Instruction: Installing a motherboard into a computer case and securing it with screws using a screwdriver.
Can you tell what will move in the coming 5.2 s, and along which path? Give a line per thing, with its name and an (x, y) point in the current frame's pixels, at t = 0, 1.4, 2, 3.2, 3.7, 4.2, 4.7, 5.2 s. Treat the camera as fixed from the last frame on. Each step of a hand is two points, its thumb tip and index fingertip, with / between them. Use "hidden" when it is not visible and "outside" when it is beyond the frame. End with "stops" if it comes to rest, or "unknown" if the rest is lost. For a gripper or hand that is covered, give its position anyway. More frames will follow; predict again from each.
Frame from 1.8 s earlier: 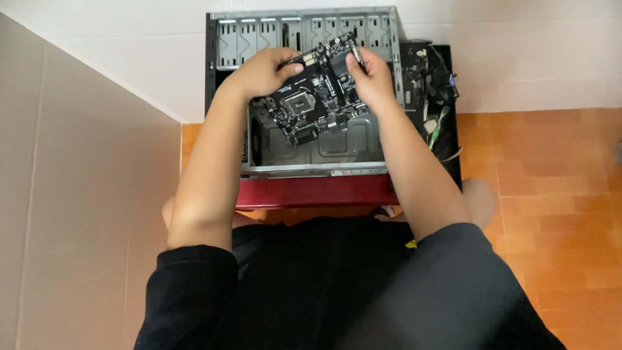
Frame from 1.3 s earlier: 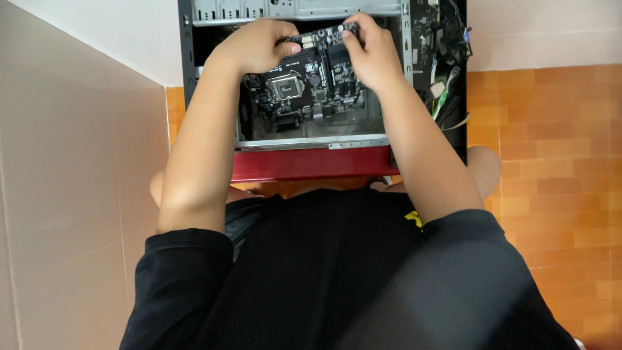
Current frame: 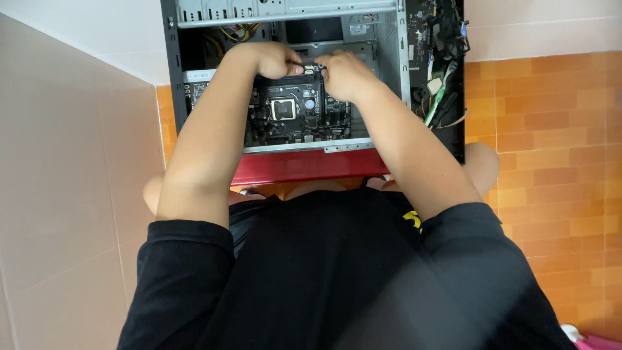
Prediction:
black-handled screwdriver: hidden hidden hidden (450, 103) (455, 117) (414, 148) (414, 145) (456, 6)
left hand: (302, 71)/(300, 70) (298, 81)/(302, 71) (300, 80)/(292, 76) (301, 64)/(308, 62) (301, 58)/(306, 53) (303, 57)/(309, 53) (302, 58)/(307, 55) (332, 48)/(338, 41)
right hand: (325, 71)/(316, 59) (341, 85)/(322, 63) (332, 73)/(320, 52) (447, 110)/(462, 96) (446, 129)/(448, 110) (407, 157)/(418, 163) (404, 154)/(411, 153) (429, 4)/outside

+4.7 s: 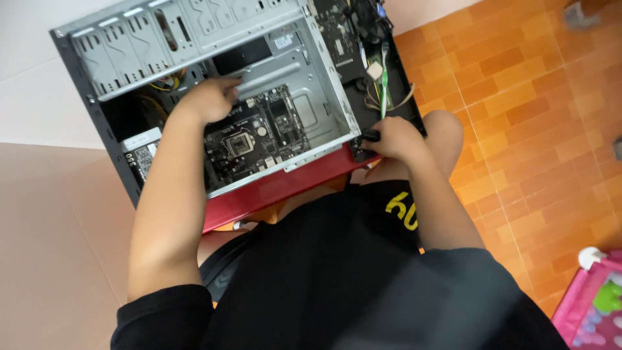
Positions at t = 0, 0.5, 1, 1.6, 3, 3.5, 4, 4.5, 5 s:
black-handled screwdriver: (370, 136) (345, 6) (220, 23) (225, 28) outside (226, 3) (223, 5) outside (250, 18)
small silver screw: hidden hidden (184, 14) hidden (182, 30) (178, 33) (174, 33) (172, 26) (197, 40)
left hand: (234, 90)/(240, 84) (249, 78)/(253, 70) (185, 31)/(169, 8) (188, 33)/(182, 20) (183, 32)/(185, 31) (181, 32)/(178, 26) (179, 35)/(171, 27) (171, 31)/(165, 19) (198, 43)/(194, 33)
right hand: (363, 148)/(370, 144) (322, 11)/(312, 7) (192, 20)/(190, 20) (200, 33)/(197, 29) outside outside/(209, 1) (203, 9)/(201, 8) (206, 5)/outside (227, 19)/(213, 18)

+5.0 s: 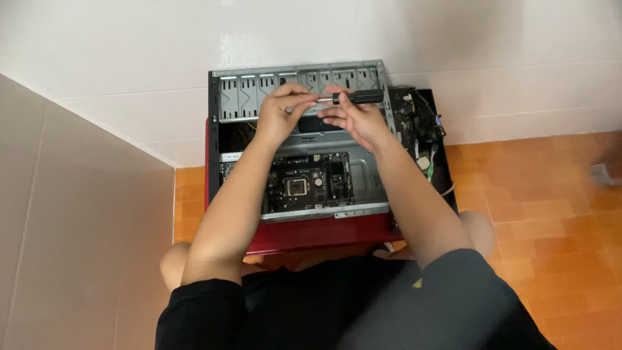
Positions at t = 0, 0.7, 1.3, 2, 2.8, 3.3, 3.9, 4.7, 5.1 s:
black-handled screwdriver: (355, 97) (347, 109) (326, 138) (326, 140) (328, 137) (328, 135) (324, 135) hidden hidden
small silver screw: (317, 100) (316, 116) hidden hidden hidden hidden hidden hidden hidden
left hand: (316, 102)/(317, 95) (316, 125)/(316, 113) (315, 159)/(313, 156) (307, 151)/(312, 153) (302, 152)/(310, 154) (305, 152)/(309, 155) (310, 152)/(309, 154) stops
right hand: (341, 93)/(328, 90) (332, 110)/(322, 108) (318, 148)/(322, 153) (318, 149)/(317, 149) (317, 149)/(318, 148) (319, 135)/(314, 137) (320, 133)/(324, 132) stops

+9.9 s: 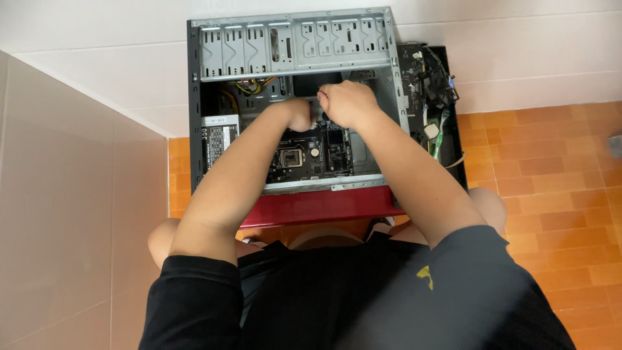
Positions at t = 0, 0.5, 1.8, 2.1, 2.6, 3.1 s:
right hand: (322, 94)/(322, 95) (323, 91)/(324, 92) (324, 95)/(327, 97) (323, 95)/(326, 96) (325, 99)/(323, 97) (322, 108)/(325, 103)

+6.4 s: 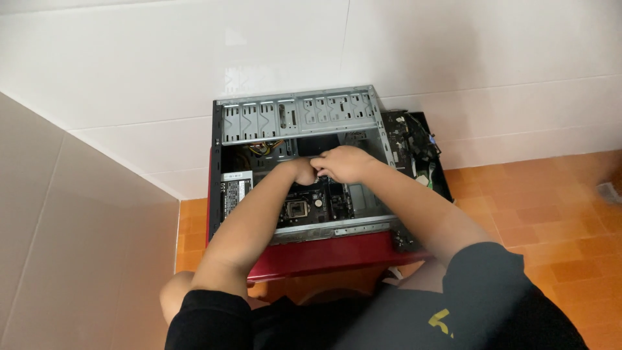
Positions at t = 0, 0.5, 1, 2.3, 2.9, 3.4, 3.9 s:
black-handled screwdriver: hidden hidden hidden (418, 225) (407, 233) (411, 133) (325, 113)
right hand: (318, 174)/(320, 171) (321, 166)/(324, 164) (321, 163)/(326, 163) (408, 229)/(410, 225) (403, 238)/(407, 234) (383, 128)/(386, 126) (310, 95)/(308, 98)

